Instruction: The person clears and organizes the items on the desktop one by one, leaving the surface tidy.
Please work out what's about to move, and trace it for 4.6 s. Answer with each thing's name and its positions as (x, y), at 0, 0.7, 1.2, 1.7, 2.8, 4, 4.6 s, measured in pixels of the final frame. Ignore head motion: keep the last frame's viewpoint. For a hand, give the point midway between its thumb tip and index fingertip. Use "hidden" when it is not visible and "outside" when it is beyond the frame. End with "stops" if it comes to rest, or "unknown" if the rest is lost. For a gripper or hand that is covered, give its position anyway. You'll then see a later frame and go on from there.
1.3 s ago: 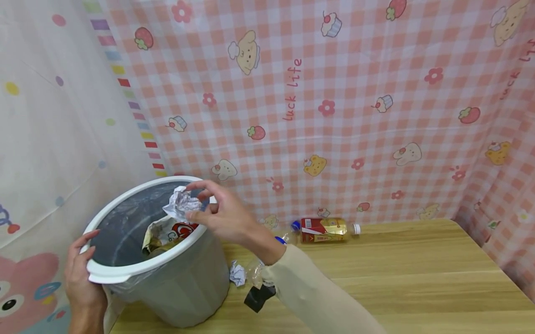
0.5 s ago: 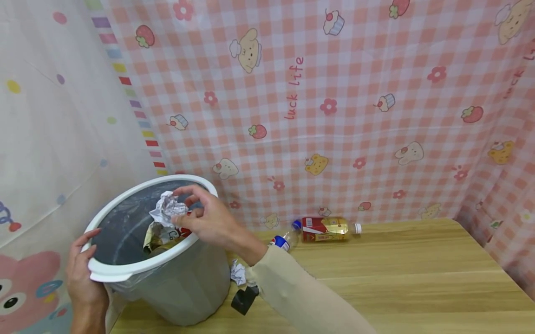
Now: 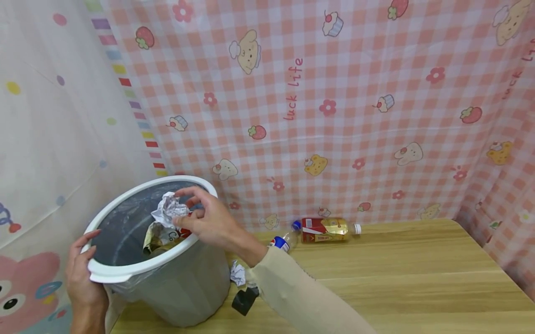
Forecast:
right hand: (177, 207) (179, 206) (198, 206) (232, 214) (272, 237) (267, 245) (269, 248)

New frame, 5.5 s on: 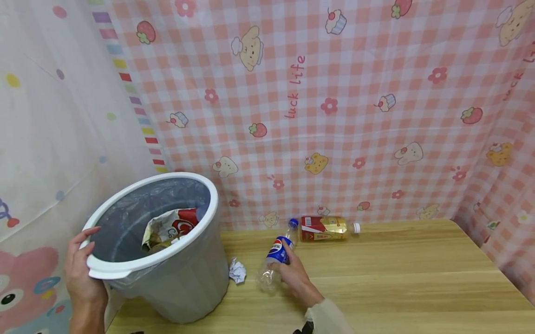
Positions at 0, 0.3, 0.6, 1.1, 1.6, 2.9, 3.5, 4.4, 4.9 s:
clear Pepsi bottle with blue label: (278, 255) (278, 255) (276, 254) (273, 249) (267, 239) (242, 206) (214, 198) (179, 204) (169, 201)
right hand: (276, 248) (277, 249) (277, 248) (274, 243) (269, 232) (249, 199) (224, 191) (188, 193) (177, 190)

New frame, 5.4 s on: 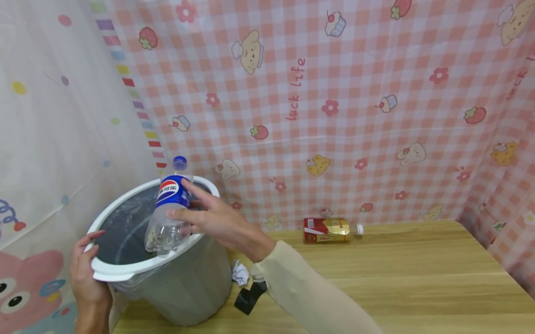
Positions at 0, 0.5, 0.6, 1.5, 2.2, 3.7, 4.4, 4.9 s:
clear Pepsi bottle with blue label: (171, 205) (172, 206) (171, 207) (151, 231) stops
right hand: (180, 194) (183, 193) (184, 192) (187, 196) (213, 213) (246, 254) (246, 263) (245, 264)

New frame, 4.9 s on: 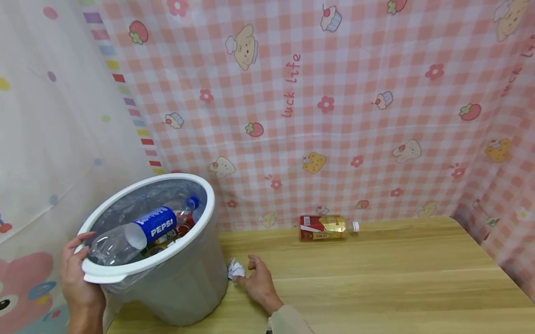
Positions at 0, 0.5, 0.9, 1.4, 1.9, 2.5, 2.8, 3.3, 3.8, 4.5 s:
smaller crumpled white paper ball: (236, 270) (237, 272) (240, 270) (241, 265) (245, 239) (238, 217) (236, 206) (225, 188) (196, 185) (167, 203)
right hand: (241, 262) (244, 267) (246, 268) (248, 263) (251, 239) (245, 218) (244, 208) (233, 191) (209, 189) (182, 206)

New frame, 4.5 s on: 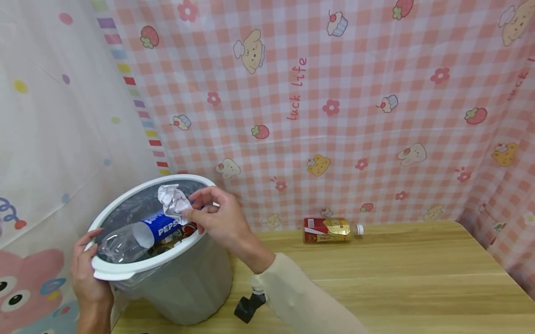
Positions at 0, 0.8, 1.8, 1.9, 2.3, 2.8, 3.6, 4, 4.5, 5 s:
smaller crumpled white paper ball: (175, 202) (176, 204) (180, 233) stops
right hand: (189, 205) (190, 207) (191, 207) (193, 207) (227, 216) (290, 224) (352, 221) (358, 221) (350, 219) (347, 223)

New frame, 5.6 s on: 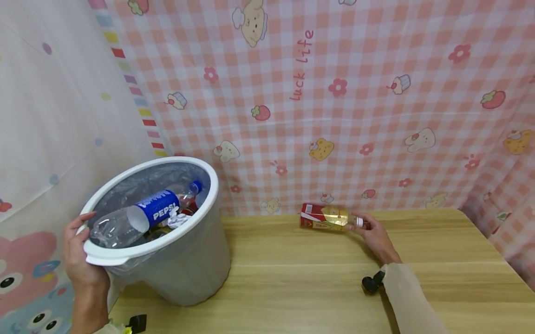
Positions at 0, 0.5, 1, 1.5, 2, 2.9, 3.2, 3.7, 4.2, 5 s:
red and gold bottle with white cap: (329, 218) (330, 218) (329, 218) (328, 215) (323, 204) (295, 183) (278, 170) (244, 158) (205, 156) (164, 175)
right hand: (345, 217) (347, 215) (347, 211) (348, 206) (345, 196) (321, 171) (311, 159) (283, 147) (245, 146) (197, 164)

